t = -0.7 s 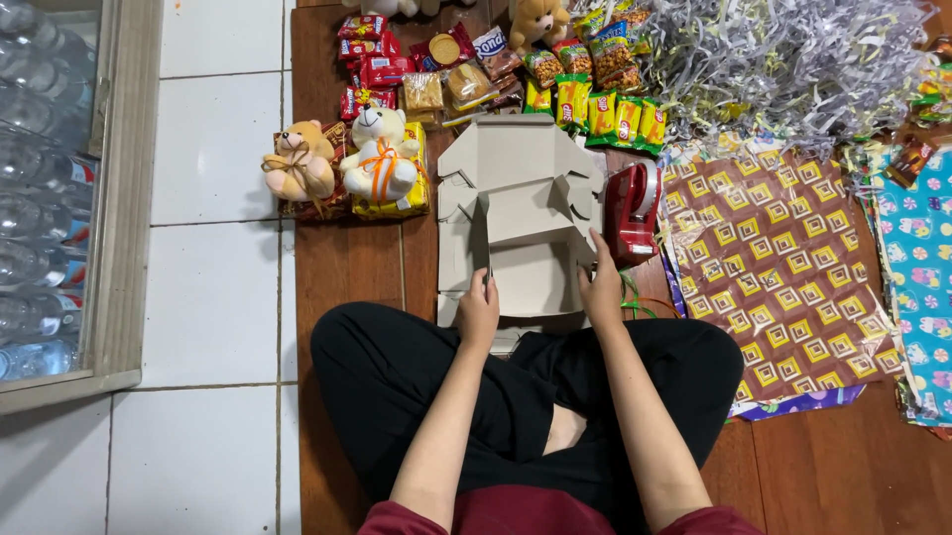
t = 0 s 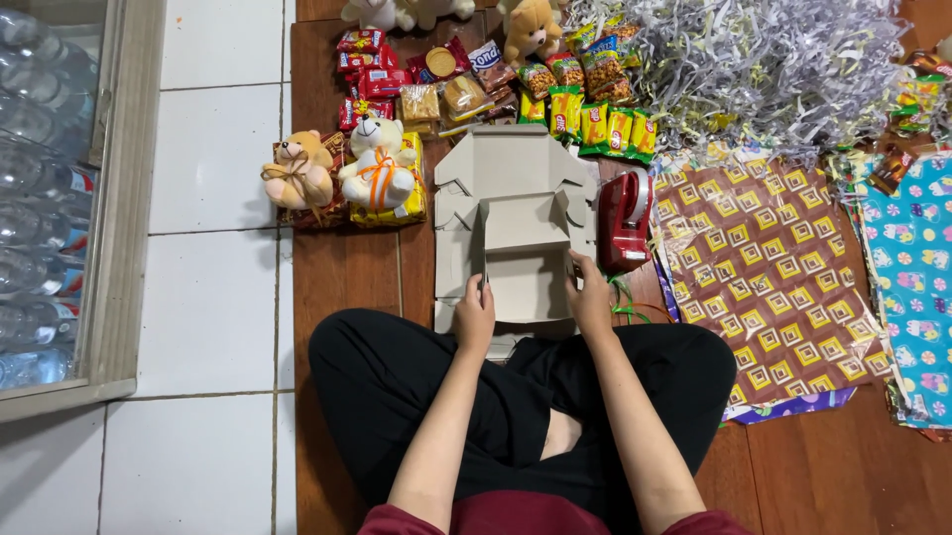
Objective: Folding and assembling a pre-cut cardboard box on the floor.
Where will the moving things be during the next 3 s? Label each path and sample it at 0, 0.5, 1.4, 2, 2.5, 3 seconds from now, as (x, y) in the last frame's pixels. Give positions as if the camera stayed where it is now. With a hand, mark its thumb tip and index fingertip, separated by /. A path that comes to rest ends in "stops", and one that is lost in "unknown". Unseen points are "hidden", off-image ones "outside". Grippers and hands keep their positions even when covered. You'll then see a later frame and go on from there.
right hand: (569, 276)/(569, 248) (573, 266)/(586, 257) (557, 275)/(565, 263) (565, 271)/(569, 263) stops

